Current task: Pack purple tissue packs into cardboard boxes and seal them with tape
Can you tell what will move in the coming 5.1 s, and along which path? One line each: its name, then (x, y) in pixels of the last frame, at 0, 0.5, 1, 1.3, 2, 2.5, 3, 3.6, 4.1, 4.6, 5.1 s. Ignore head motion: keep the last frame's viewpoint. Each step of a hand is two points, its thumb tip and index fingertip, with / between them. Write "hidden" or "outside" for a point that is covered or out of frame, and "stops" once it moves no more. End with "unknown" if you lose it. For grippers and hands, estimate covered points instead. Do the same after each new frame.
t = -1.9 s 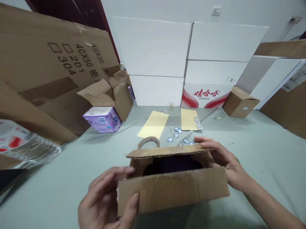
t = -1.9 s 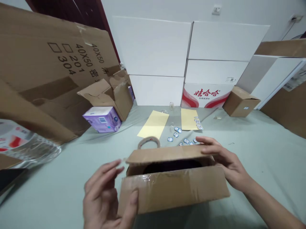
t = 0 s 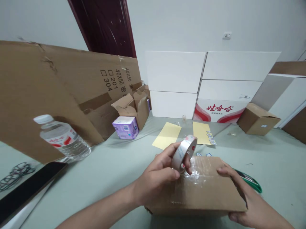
brown cardboard box: (198, 188) (186, 187) stops
roll of clear tape: (185, 154) (190, 156) (195, 162) (190, 163) (190, 160) (199, 149) (187, 142) (175, 157) (184, 157) (183, 155) (178, 153)
left hand: (183, 173)/(192, 146) (189, 169)/(196, 148) (184, 183)/(186, 176) (191, 185)/(185, 188) (186, 182)/(202, 162) (185, 162)/(180, 152) (172, 136)/(180, 135) (172, 141)/(172, 140) (182, 147)/(184, 144) (185, 143)/(184, 137) (178, 145)/(180, 140)
right hand: (226, 215)/(216, 172) (235, 214)/(218, 172) (207, 155)/(200, 150) (203, 158)/(197, 154) (207, 151)/(206, 151) (222, 143)/(223, 148) (210, 149)/(208, 155) (206, 172)/(206, 181) (206, 179)/(201, 188) (202, 191)/(194, 187) (202, 194)/(193, 187)

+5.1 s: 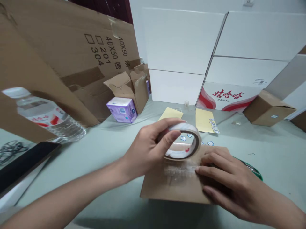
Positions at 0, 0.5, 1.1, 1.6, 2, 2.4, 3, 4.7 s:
roll of clear tape: (182, 141) (183, 142) (184, 141) (183, 141) (182, 142) (161, 147) (137, 154) hidden
green utility knife: (251, 170) (251, 170) (251, 170) (259, 155) (207, 153) (226, 130) (214, 143) (239, 161)
left hand: (183, 132)/(185, 126) (182, 136)/(177, 125) (185, 135)/(177, 139) (179, 134)/(176, 132) (178, 134)/(173, 133) unknown
right hand: (206, 186)/(196, 178) (194, 206)/(189, 170) (239, 149)/(235, 144) (253, 154)/(244, 146) (214, 142)/(204, 142) (222, 135)/(221, 136) (217, 159)/(209, 144) (222, 137)/(220, 143)

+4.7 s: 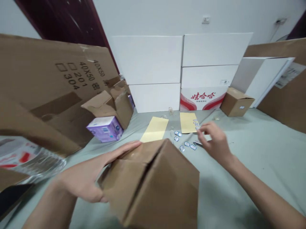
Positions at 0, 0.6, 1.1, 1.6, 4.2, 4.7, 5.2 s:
brown cardboard box: hidden hidden (155, 184) (155, 188) hidden (244, 109) (244, 109)
brown cardboard box: (110, 108) (110, 108) (110, 108) (110, 108) (67, 157) (177, 172) (187, 170)
purple tissue pack: (105, 129) (105, 129) (105, 129) (105, 129) hidden hidden (186, 173)
small blue-edged label sticker: (176, 133) (177, 133) (182, 132) (155, 191) hidden hidden (257, 114)
right hand: (197, 135)/(197, 140) (178, 142)/(178, 137) (180, 130)/(180, 138) (155, 179)/(161, 140) unknown

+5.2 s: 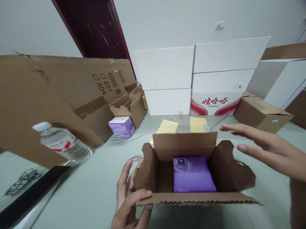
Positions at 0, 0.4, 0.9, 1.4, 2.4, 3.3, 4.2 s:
roll of clear tape: (135, 164) (135, 164) (134, 169) (132, 159) (191, 152) (187, 156) (187, 158)
left hand: (146, 198)/(151, 196) (153, 173)/(149, 161) (131, 180)/(138, 159) (127, 163)/(130, 166) (192, 175)/(206, 154) (194, 174)/(202, 167) (192, 173)/(199, 171)
right hand: (234, 153)/(221, 129) (214, 152)/(200, 137) (224, 175)/(207, 151) (222, 182)/(208, 152) (204, 163)/(206, 151) (199, 166)/(191, 163) (206, 164)/(191, 163)

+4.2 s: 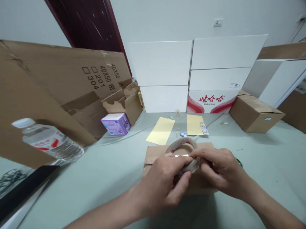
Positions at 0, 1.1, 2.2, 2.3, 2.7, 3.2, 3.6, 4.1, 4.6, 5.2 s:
roll of clear tape: (183, 155) (179, 148) (196, 139) (197, 140) (189, 135) (171, 138) (172, 140) (169, 142) (162, 138) (163, 142)
left hand: (188, 170)/(195, 168) (186, 168)/(197, 161) (176, 159)/(178, 165) (179, 162)/(181, 172) (175, 137)/(182, 140) (159, 130)/(163, 133) (163, 130)/(168, 130) (167, 135)/(171, 130) (163, 130)/(167, 127) (160, 133)/(160, 126)
right hand: (202, 161)/(187, 160) (200, 158)/(204, 169) (212, 136)/(218, 144) (211, 136)/(217, 144) (201, 155)/(205, 165) (205, 153)/(199, 158) (195, 157)/(190, 166) unknown

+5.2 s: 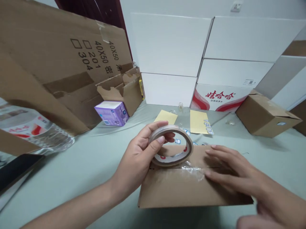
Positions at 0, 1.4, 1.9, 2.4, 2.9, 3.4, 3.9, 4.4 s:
brown cardboard box: (191, 179) (191, 179) (191, 179) (189, 179) (161, 176) (162, 173) (163, 169) (162, 159)
roll of clear tape: (171, 146) (171, 149) (119, 154) (122, 167) stops
green utility knife: hidden (208, 152) (221, 162) (240, 177) (275, 204) (275, 204) (275, 204) hidden
left hand: (168, 134)/(166, 124) (165, 134)/(161, 139) (118, 140)/(122, 148) (146, 223)/(150, 150) (130, 146)/(144, 128) (124, 133)/(142, 124) (127, 139)/(142, 124) (130, 142)/(139, 123)
right hand: (232, 212)/(210, 168) (215, 142)/(206, 140) unknown

